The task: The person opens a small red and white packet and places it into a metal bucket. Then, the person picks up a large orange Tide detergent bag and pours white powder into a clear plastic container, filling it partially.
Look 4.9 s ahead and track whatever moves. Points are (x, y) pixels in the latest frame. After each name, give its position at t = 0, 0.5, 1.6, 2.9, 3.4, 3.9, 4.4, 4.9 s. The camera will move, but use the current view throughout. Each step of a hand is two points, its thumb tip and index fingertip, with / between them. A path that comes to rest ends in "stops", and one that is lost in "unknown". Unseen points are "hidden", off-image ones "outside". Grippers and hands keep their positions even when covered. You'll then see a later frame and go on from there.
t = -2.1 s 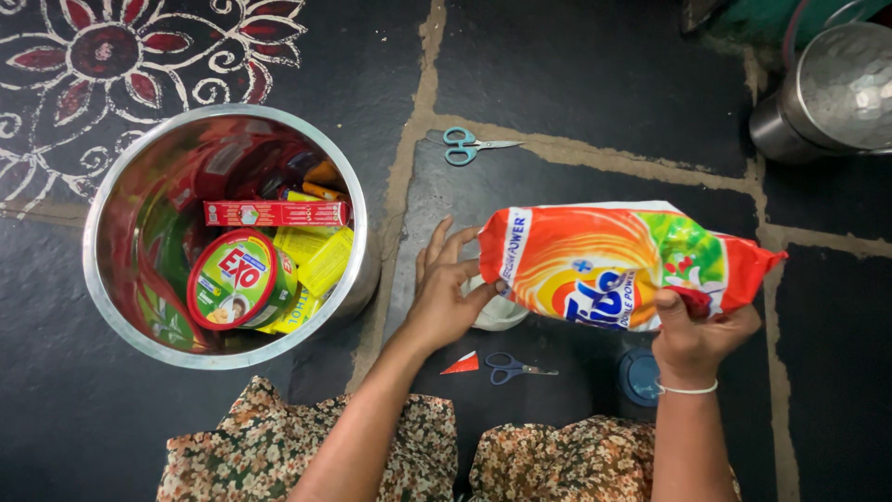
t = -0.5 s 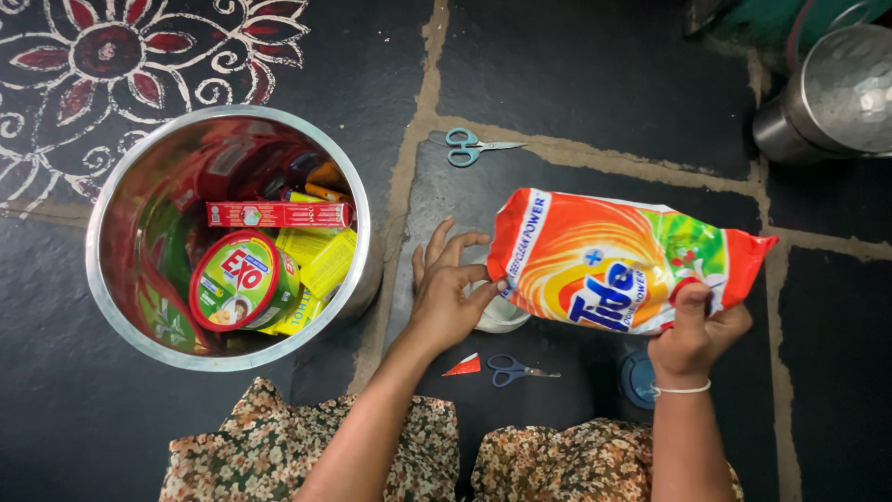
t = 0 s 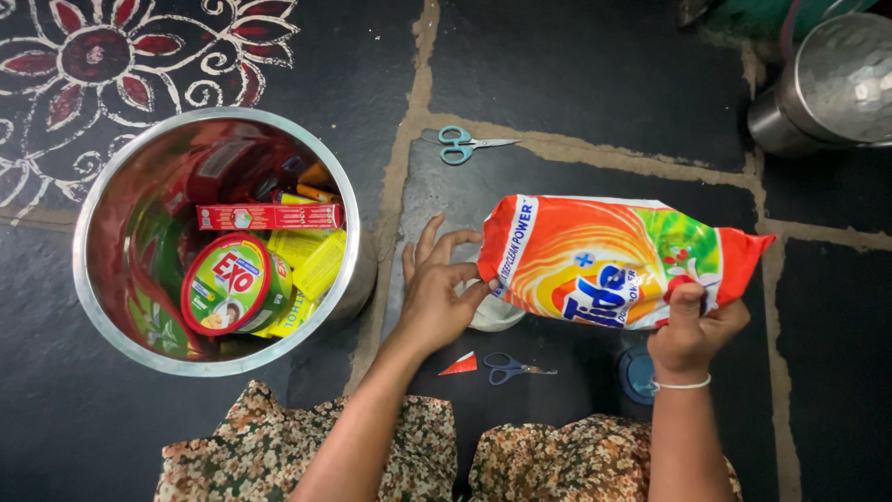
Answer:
orange Tide detergent bag: (609, 262) (615, 266) (611, 266) (607, 254) (601, 253) (626, 263) (607, 253) (600, 246)
right hand: (691, 290)/(674, 286) (693, 294)/(676, 291) (687, 296)/(671, 293) (696, 273)/(675, 245) (691, 269)/(666, 244) (706, 288)/(693, 276) (694, 274)/(673, 256) (689, 259)/(662, 240)

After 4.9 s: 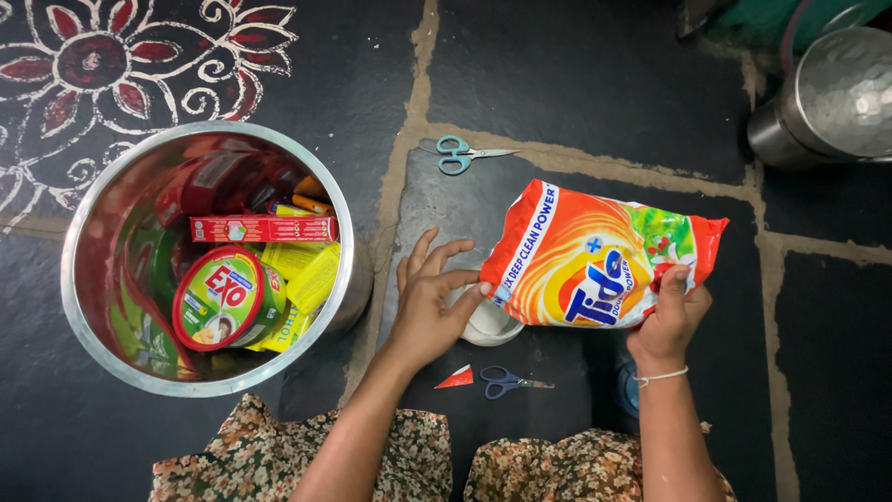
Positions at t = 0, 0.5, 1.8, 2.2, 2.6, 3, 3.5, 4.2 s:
left hand: (487, 293)/(487, 282) (488, 291)/(485, 292) (503, 270)/(496, 248) (533, 213)/(522, 207) (531, 217)/(539, 227) (532, 223)/(538, 235) (548, 232)/(552, 243) (563, 241)/(566, 254)
right hand: (686, 273)/(659, 252) (689, 268)/(658, 256) (674, 262)/(637, 240) (679, 263)/(637, 239) (685, 260)/(661, 244) (672, 257)/(665, 253) (674, 260)/(669, 256) (652, 257)/(630, 247)

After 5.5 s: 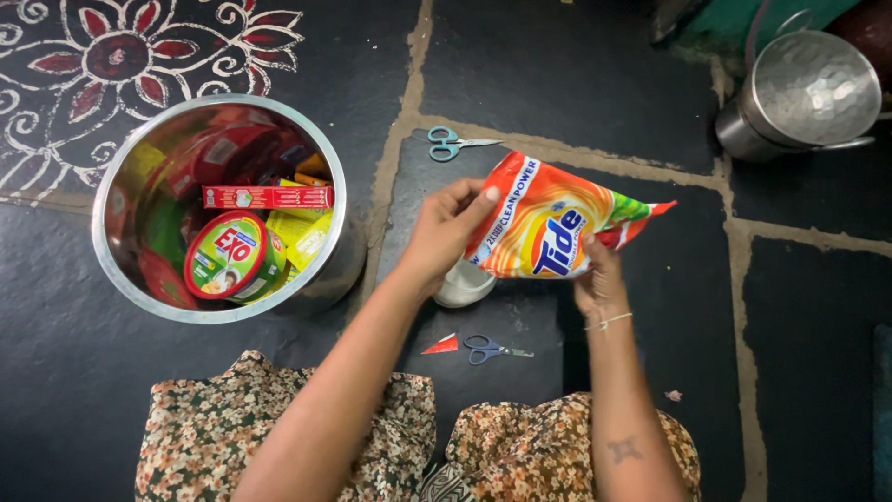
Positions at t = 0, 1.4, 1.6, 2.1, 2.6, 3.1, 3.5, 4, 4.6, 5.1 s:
left hand: (495, 193)/(503, 193) (476, 261)/(472, 244) (472, 257)/(473, 242) (463, 253)/(459, 240) (464, 254)/(462, 239) (463, 253)/(463, 240) (463, 246)/(468, 232) (462, 251)/(472, 238) (462, 250)/(469, 234) (465, 258)/(455, 258)
right hand: (585, 238)/(581, 214) (601, 225)/(594, 210) (603, 221)/(607, 202) (607, 232)/(625, 206) (604, 230)/(614, 207) (606, 233)/(618, 207) (620, 235)/(646, 204) (611, 233)/(632, 206) (612, 236)/(633, 207) (600, 235)/(607, 210)

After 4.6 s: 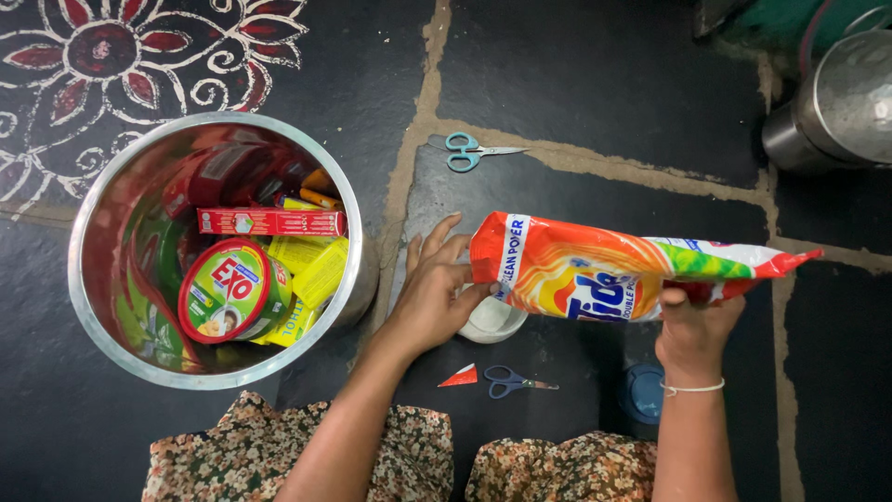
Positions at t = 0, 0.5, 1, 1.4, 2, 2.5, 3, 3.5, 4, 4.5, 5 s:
orange Tide detergent bag: (606, 269) (594, 263) (599, 256) (625, 267) (591, 263) (614, 262) (615, 263) (588, 265) (603, 258) (604, 260) (590, 267)
left hand: (491, 294)/(499, 277) (494, 300)/(481, 298) (494, 296)/(482, 296) (496, 300)/(491, 295) (493, 302)/(488, 292) (498, 297)/(491, 292) (493, 294)/(484, 291) (487, 295)/(481, 287) (490, 292)/(483, 288) (485, 292)/(475, 285) (484, 294)/(473, 286)
right hand: (670, 295)/(690, 256) (651, 286)/(653, 250) (668, 278)/(662, 247) (694, 299)/(704, 253) (645, 283)/(644, 254) (676, 289)/(678, 253) (673, 294)/(686, 255) (627, 287)/(640, 264) (652, 283)/(653, 261) (651, 288)/(659, 269) (632, 290)/(645, 265)

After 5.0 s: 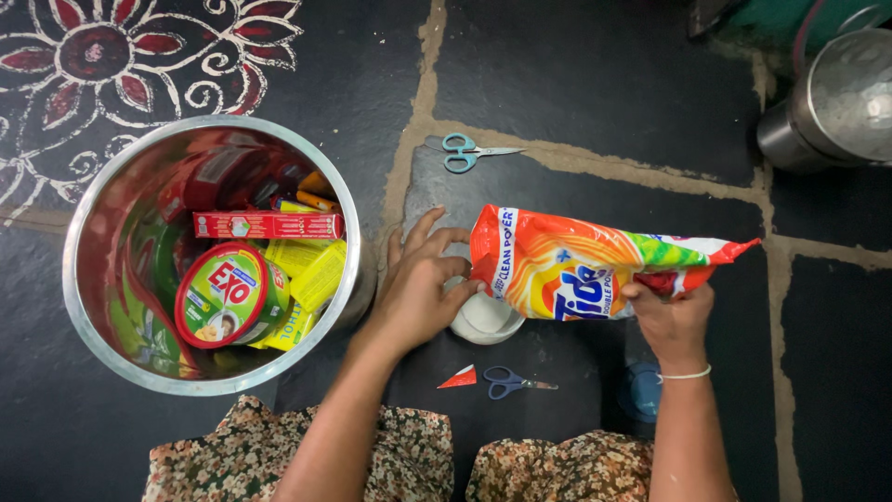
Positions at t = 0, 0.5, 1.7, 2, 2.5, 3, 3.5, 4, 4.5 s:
orange Tide detergent bag: (585, 265) (575, 264) (573, 264) (574, 262) (578, 266) (569, 277) (561, 274) stops
left hand: (480, 293)/(469, 285) (484, 298)/(470, 287) (475, 292)/(472, 280) (481, 346)/(450, 270) (501, 328)/(483, 275) (506, 338)/(475, 269) (512, 344)/(474, 267) stops
right hand: (627, 288)/(640, 262) (610, 281)/(618, 264) (597, 287)/(607, 276) (596, 287)/(607, 278) (599, 292)/(609, 283) (595, 302)/(608, 290) (592, 300)/(607, 290) stops

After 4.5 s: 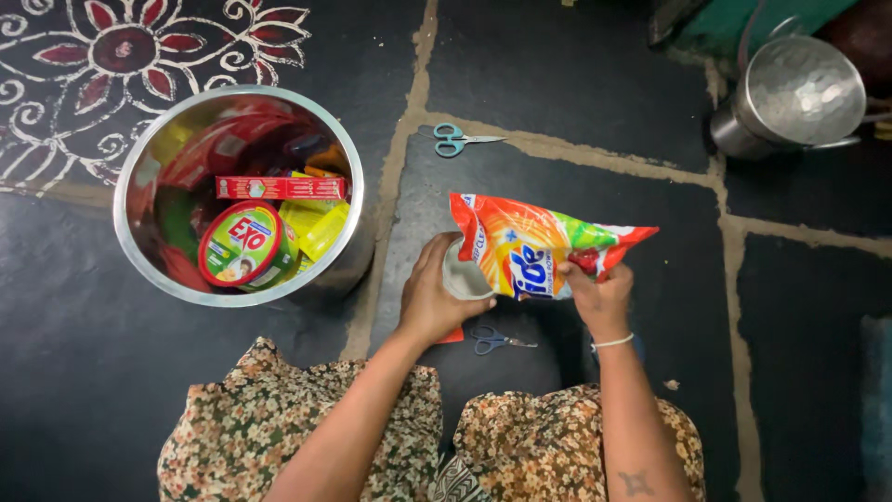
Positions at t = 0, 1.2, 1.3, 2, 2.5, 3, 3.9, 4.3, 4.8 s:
orange Tide detergent bag: (537, 247) (550, 237) (552, 235) (547, 233) (547, 234) (550, 234) (549, 234) (546, 229) (543, 226)
clear plastic container: (470, 273) (479, 264) (480, 263) (473, 262) (473, 260) (473, 259) (475, 258) stops
left hand: (492, 301)/(459, 233) (497, 290)/(469, 224) (498, 289)/(468, 222) (485, 299)/(453, 215) (491, 286)/(464, 217) (493, 288)/(466, 218) (494, 286)/(464, 216) stops

